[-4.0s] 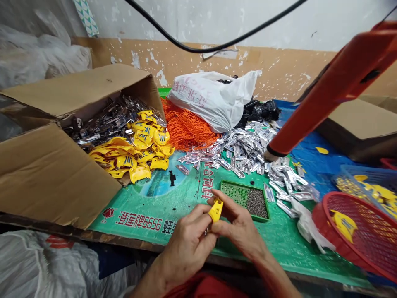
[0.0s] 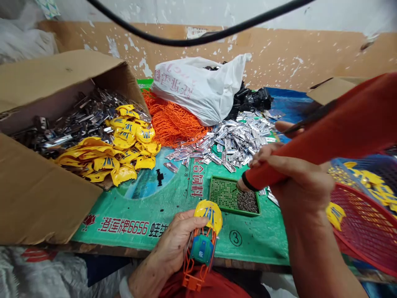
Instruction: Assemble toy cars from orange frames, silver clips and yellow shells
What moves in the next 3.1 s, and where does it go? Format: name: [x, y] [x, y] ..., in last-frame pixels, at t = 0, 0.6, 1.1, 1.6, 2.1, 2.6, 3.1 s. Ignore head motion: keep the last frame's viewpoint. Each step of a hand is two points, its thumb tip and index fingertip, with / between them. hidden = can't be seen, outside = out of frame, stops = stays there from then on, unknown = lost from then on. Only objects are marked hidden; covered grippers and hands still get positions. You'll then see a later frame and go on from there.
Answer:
orange electric screwdriver: [329, 137] [289, 173] [284, 172] [284, 174] [291, 182] hidden [309, 158]
right hand: [265, 156]/[275, 126] [241, 193]/[252, 144] [231, 199]/[236, 153] [227, 202]/[230, 162] [231, 207]/[236, 162] [230, 207]/[237, 158] [250, 175]/[260, 148]

